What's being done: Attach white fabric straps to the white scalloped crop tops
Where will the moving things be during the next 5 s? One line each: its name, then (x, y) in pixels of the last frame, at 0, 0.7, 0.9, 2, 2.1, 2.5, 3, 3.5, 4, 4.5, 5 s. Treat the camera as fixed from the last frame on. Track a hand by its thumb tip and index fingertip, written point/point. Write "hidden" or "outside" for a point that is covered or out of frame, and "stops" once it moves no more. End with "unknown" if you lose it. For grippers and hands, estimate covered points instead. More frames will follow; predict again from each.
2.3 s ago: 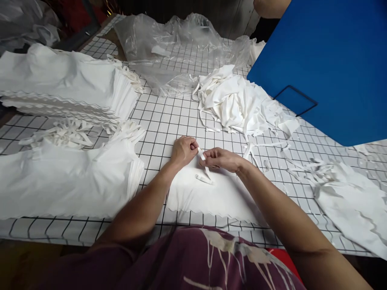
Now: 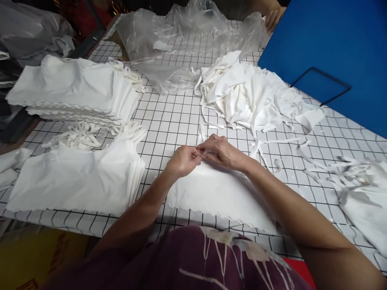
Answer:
white scalloped crop top: (218, 191) (217, 195) (217, 197) (216, 198) (216, 198) (218, 199) (225, 191) (227, 191) (230, 198) stops
white scalloped crop top: hidden hidden hidden hidden hidden hidden hidden hidden (255, 106) (241, 102) hidden
right hand: (201, 156)/(195, 154) (207, 165)/(205, 166) (207, 167)/(205, 167) (208, 169)/(205, 170) (209, 169)/(205, 171) (211, 170)/(208, 173) (210, 135)/(206, 138) (201, 125)/(203, 128) (249, 112)/(248, 115) (239, 99)/(245, 105) unknown

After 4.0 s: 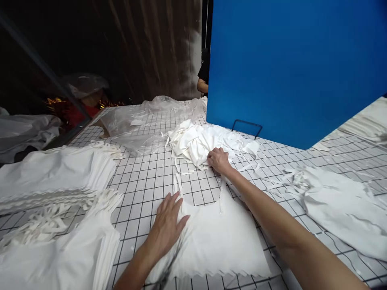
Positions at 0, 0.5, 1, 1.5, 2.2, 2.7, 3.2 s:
white scalloped crop top: (212, 151) (199, 152) (291, 107) (207, 278) (202, 264) (200, 262) (194, 270)
left hand: (186, 215)/(184, 199) (199, 168)/(195, 156) (238, 132)/(231, 139) (183, 269)/(180, 258) (157, 254)/(146, 265) outside/(150, 287) (127, 273)/(126, 266)
right hand: (209, 156)/(210, 158) (196, 151)/(202, 154) unknown

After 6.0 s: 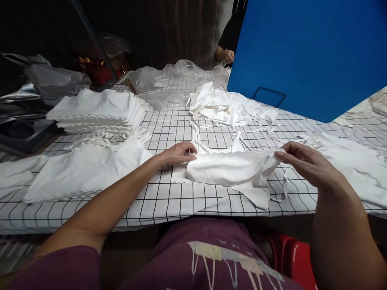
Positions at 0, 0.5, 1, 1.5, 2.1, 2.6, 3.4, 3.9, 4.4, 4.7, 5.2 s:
white scalloped crop top: (236, 172) (245, 168) (232, 172) (234, 176) (233, 179) (242, 175) (219, 176) (274, 133) (293, 110) (221, 98) (231, 25)
left hand: (196, 159)/(196, 156) (198, 147)/(195, 148) (197, 151)/(188, 153) (197, 162)/(191, 154) (195, 164)/(192, 161) (194, 153)/(188, 150) (230, 120)/(232, 123) (248, 201)/(238, 156) (201, 130)/(205, 134) (171, 61)/(164, 68) (173, 22)/(170, 18)
right hand: (275, 151)/(281, 157) (321, 151)/(321, 154) (276, 158)/(276, 159) (280, 160)/(277, 158) (279, 164)/(276, 161) (304, 165)/(301, 159) (231, 125)/(225, 122) outside unknown

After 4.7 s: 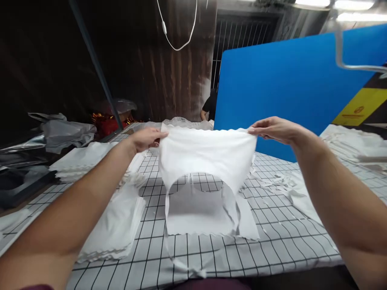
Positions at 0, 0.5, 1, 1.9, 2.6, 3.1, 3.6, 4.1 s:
white scalloped crop top: (207, 155) (208, 116) (212, 200) (213, 209) stops
left hand: (172, 134)/(167, 136) (174, 113)/(172, 109) (171, 204)/(175, 205) (174, 210)/(176, 200) (177, 207)/(178, 194) (187, 214)/(191, 198) (177, 203)/(175, 192) (178, 205)/(177, 190)
right hand: (247, 129)/(249, 131) (248, 111)/(251, 113) (256, 211)/(255, 212) (258, 239)/(251, 219) (256, 229)/(250, 212) (235, 223)/(233, 205) (243, 202)/(242, 199) (245, 198)/(246, 199)

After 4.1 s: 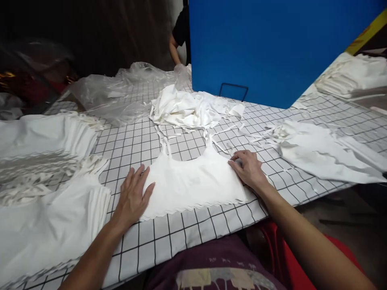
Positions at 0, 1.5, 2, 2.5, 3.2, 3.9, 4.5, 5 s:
white scalloped crop top: (192, 182) (192, 185) (176, 176) (184, 181) (184, 182) (183, 182) (190, 179) (191, 182)
left hand: (152, 185)/(149, 168) (229, 167)/(228, 155) (229, 167)/(230, 156) (226, 167)/(229, 156) (230, 167)/(230, 155) (228, 167)/(229, 155) (224, 149)/(228, 142) (222, 141)/(231, 143)
right hand: (231, 161)/(232, 162) (200, 124)/(200, 125) (234, 187)/(213, 182) (224, 150)/(224, 155) (225, 153)/(226, 158) (273, 185)/(266, 189) (229, 151)/(229, 154) (222, 158)/(219, 161)

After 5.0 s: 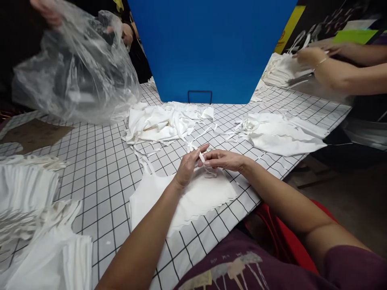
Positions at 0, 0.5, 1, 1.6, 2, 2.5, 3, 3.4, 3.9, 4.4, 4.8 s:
left hand: (200, 149)/(209, 147) (191, 145)/(198, 147) (189, 147)/(187, 142) (200, 156)/(199, 159) (195, 160)/(197, 163) (198, 175)/(195, 174) stops
right hand: (204, 165)/(203, 168) (234, 184)/(229, 188) (209, 161)/(208, 161) (199, 150)/(202, 150) (196, 160)/(197, 159) (197, 166)/(200, 167) (196, 171)/(199, 170) (196, 170)/(199, 171) (199, 169)/(202, 171) (196, 170)/(199, 172) (196, 170)/(200, 171)

